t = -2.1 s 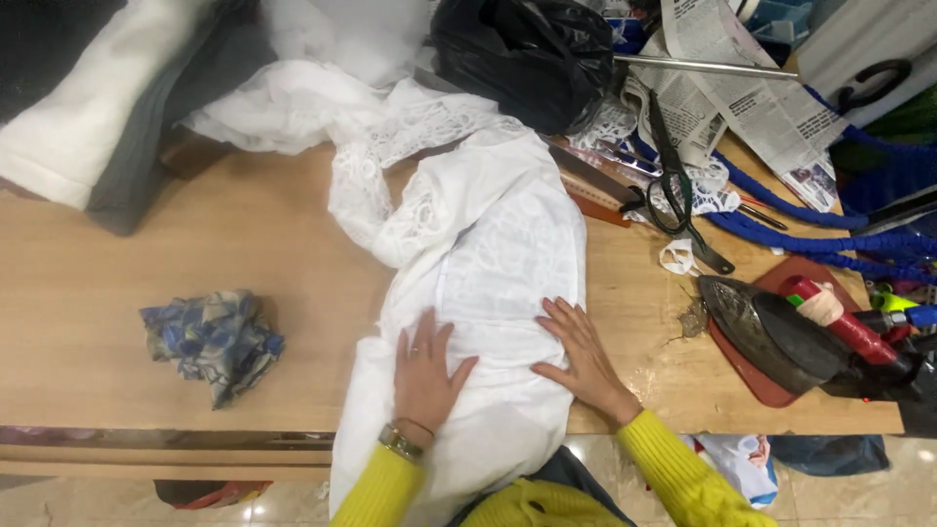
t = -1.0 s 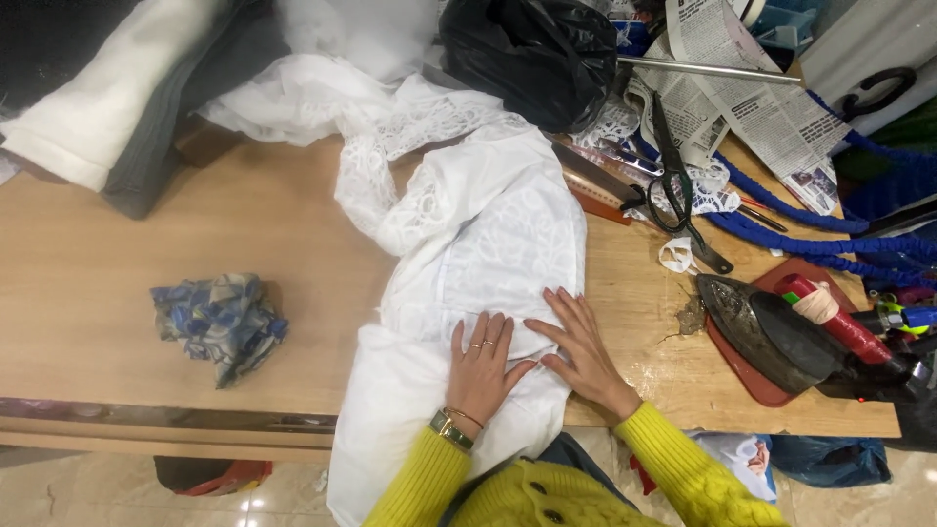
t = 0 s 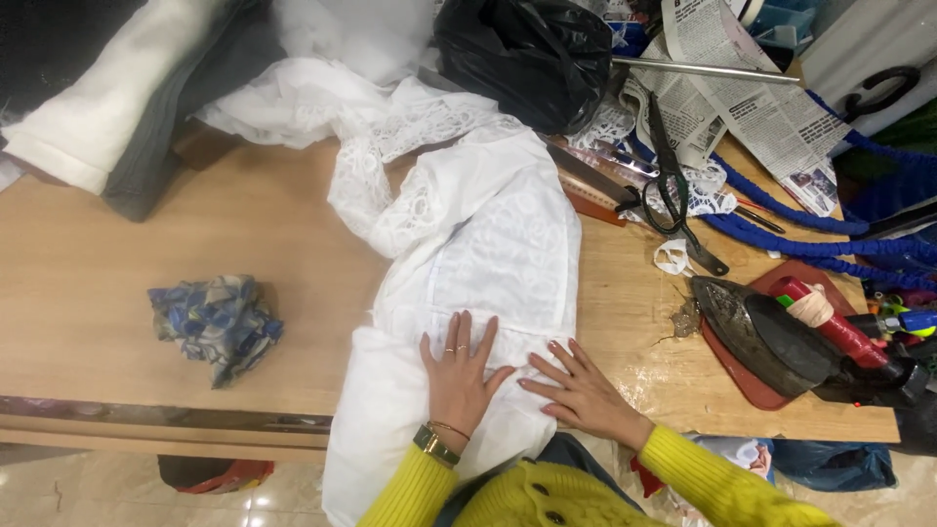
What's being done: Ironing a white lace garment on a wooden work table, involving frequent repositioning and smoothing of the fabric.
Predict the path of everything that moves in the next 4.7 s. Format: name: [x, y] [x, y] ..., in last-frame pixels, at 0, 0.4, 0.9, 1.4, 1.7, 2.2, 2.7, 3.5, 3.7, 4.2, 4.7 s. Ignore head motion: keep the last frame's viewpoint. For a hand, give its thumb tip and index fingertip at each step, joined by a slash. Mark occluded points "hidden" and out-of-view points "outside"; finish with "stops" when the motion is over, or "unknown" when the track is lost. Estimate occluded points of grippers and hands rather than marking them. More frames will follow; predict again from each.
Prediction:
steam iron with red handle: [788, 334] [781, 335] [733, 358] [612, 371] [566, 367] [532, 356] [650, 385] [778, 348] stops
left hand: [515, 365]/[492, 317] [555, 371]/[528, 327] [545, 369]/[518, 325] [507, 356]/[477, 318] [456, 338]/[438, 312] [433, 332]/[432, 315] [434, 332]/[430, 316] [553, 372]/[549, 324] [554, 369]/[543, 318] [552, 369]/[545, 322] [528, 400]/[509, 371]
right hand: [540, 410]/[521, 380] [766, 311]/[800, 273] [729, 337]/[740, 314] [597, 366]/[605, 334] [544, 362]/[560, 328] [505, 348]/[524, 312] [625, 365]/[649, 337] [775, 318]/[796, 299] [713, 290]/[717, 259] [524, 191]/[509, 174] [590, 286]/[584, 270]

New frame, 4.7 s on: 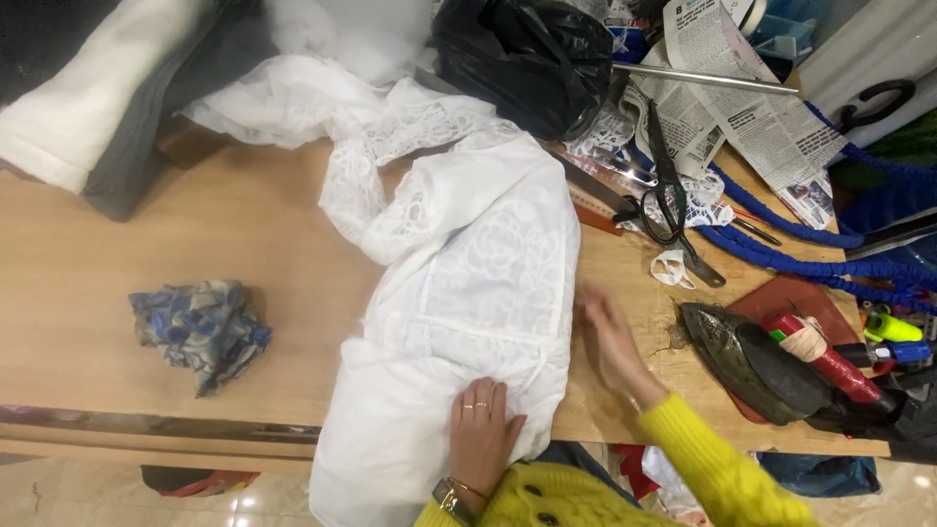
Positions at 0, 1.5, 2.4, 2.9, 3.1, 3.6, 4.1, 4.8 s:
white lace garment: [468, 290] [469, 308] [475, 321] [482, 317] [483, 319] stops
left hand: [524, 415]/[505, 385] [488, 398]/[418, 342] [551, 445]/[521, 366] [522, 366]/[491, 325] [546, 390]/[497, 327] [524, 338]/[505, 315] [544, 338]/[508, 282] [564, 429]/[545, 374]
right hand: [589, 301]/[583, 283] [518, 209]/[515, 208] [484, 265]/[473, 246] [531, 294]/[521, 263] [571, 314]/[570, 278] [538, 326]/[531, 294] [568, 297]/[565, 268] [769, 337]/[772, 308]

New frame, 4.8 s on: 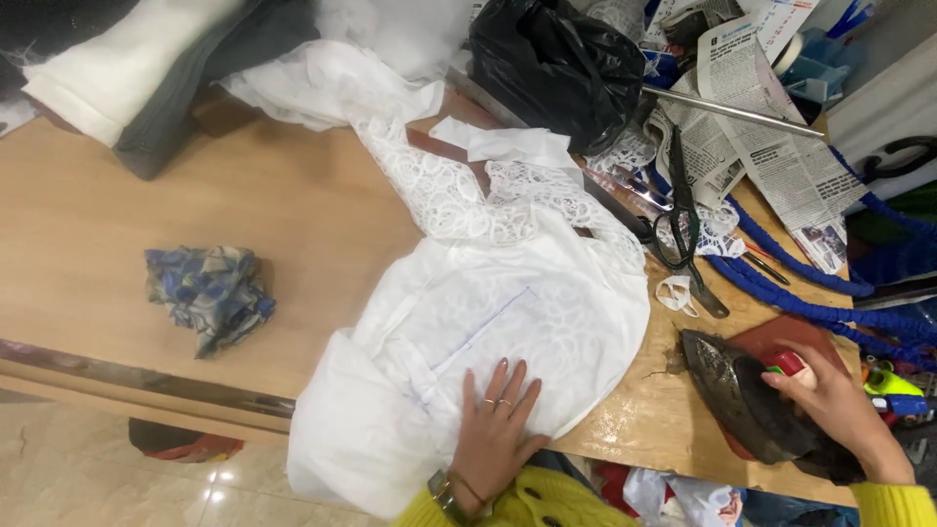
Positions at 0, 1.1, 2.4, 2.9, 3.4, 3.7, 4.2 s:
steam iron with red handle: [769, 395] [535, 348] [509, 379] [570, 349] [768, 408] [772, 398] [776, 398]
left hand: [550, 435]/[538, 378] [425, 398]/[420, 396] [423, 402]/[423, 403] [424, 401]/[422, 402] [510, 408]/[493, 357] [525, 414]/[515, 359] [412, 299]/[389, 273]
right hand: [766, 372]/[773, 343] [505, 359]/[509, 312] [471, 407]/[486, 358] [535, 334]/[551, 322] [773, 354]/[776, 372] [790, 352]/[796, 374] [753, 355]/[778, 336]

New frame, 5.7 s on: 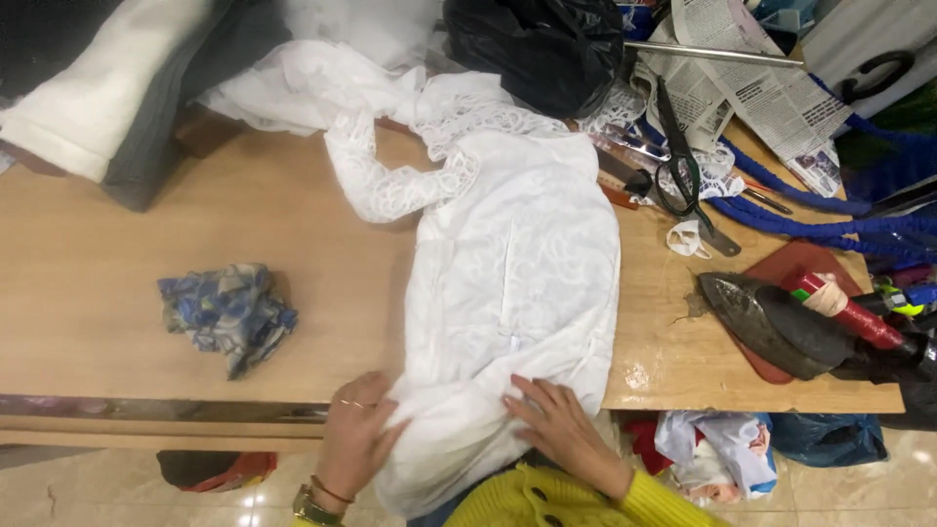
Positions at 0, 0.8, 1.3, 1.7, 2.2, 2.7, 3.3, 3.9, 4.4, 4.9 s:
white lace garment: [505, 285] [525, 297] [532, 285] [528, 285] [540, 275] stops
steam iron with red handle: [798, 319] [798, 319] [798, 319] [798, 319] [798, 319] [798, 319] [798, 319] [798, 319] [798, 319] [751, 352]
left hand: [413, 421]/[402, 405] [454, 487]/[429, 472] [442, 335]/[445, 346] [452, 294]/[434, 297] [479, 252]/[462, 259] [471, 242]/[461, 251] [551, 337]/[546, 316] [574, 352]/[566, 319] [584, 367]/[569, 320] [585, 365]/[571, 319]
right hand: [521, 433]/[505, 401] [640, 431]/[636, 413] [656, 342]/[661, 335] [651, 302]/[659, 282] [621, 205]/[626, 205] [629, 230]/[636, 215] [577, 323]/[579, 309] [602, 346]/[591, 321] [804, 301]/[837, 255] [759, 326]/[763, 304]

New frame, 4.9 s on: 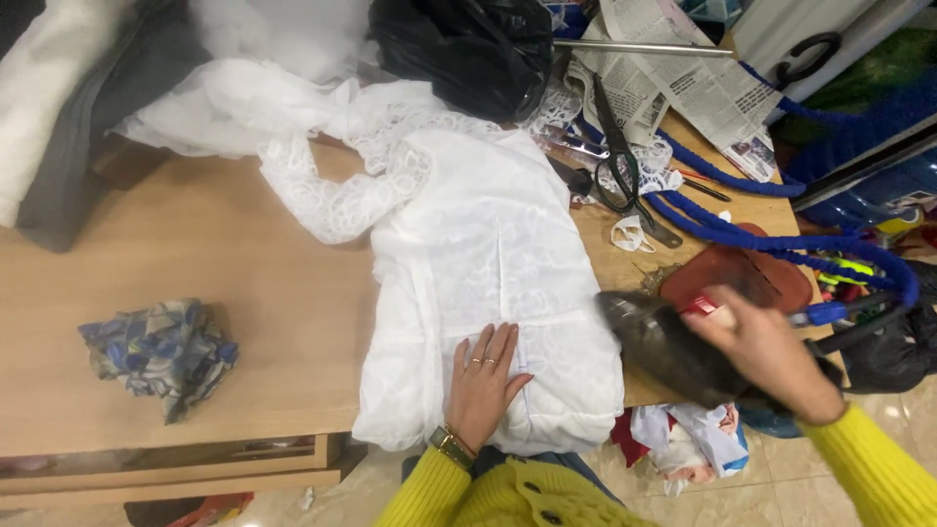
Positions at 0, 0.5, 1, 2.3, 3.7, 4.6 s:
white lace garment: [488, 285] [488, 285] [485, 285] [489, 287] [502, 276] [498, 317]
steam iron with red handle: [691, 346] [605, 356] [547, 360] [701, 376] [743, 298] [743, 298]
left hand: [532, 374]/[514, 329] [522, 371]/[509, 332] [409, 324]/[403, 323] [399, 326]/[396, 329] [432, 298]/[424, 302] [433, 315]/[436, 304]
right hand: [691, 323]/[696, 299] [587, 355]/[599, 324] [516, 361]/[531, 329] [701, 340]/[694, 332] [578, 228]/[577, 217] [552, 262]/[538, 265]

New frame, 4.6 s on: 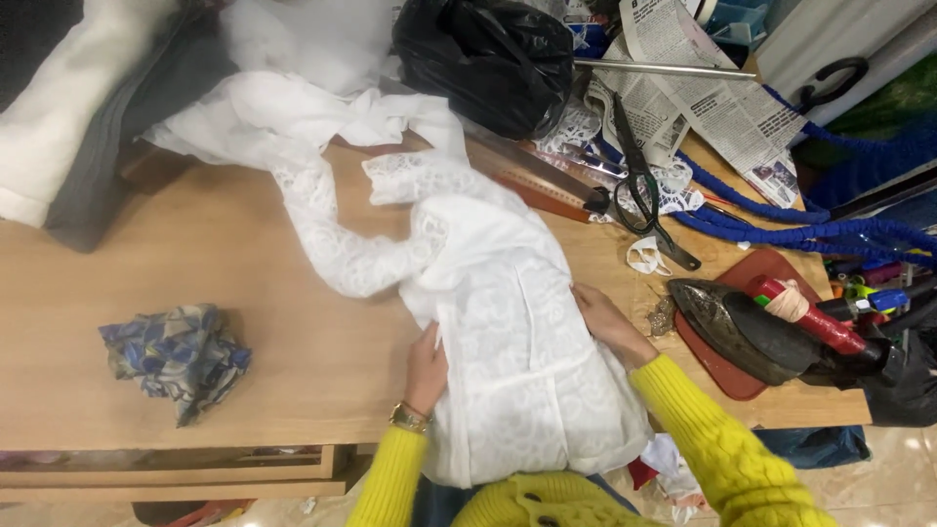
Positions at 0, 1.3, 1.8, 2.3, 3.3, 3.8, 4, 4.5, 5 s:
white lace garment: [509, 334] [508, 338] [458, 331] [464, 332] [459, 327] stops
steam iron with red handle: [764, 325] [764, 325] [764, 325] [764, 325] [760, 329] [658, 391] [602, 384] [576, 365] [642, 410]
left hand: [444, 329]/[448, 318] [457, 257]/[435, 248] [381, 273]/[369, 275] [481, 309]/[446, 267] [572, 462]/[574, 396] [519, 373]/[527, 338] [473, 315]/[475, 285] [452, 303]/[452, 274] [459, 304]/[449, 274]
right hand: [567, 282]/[552, 283] [630, 377]/[629, 384] [592, 288]/[580, 300] [527, 364]/[530, 305] [757, 309]/[769, 281] [659, 382]/[678, 354] [586, 386]/[611, 352] [552, 352]/[584, 322] [626, 387]/[657, 364]

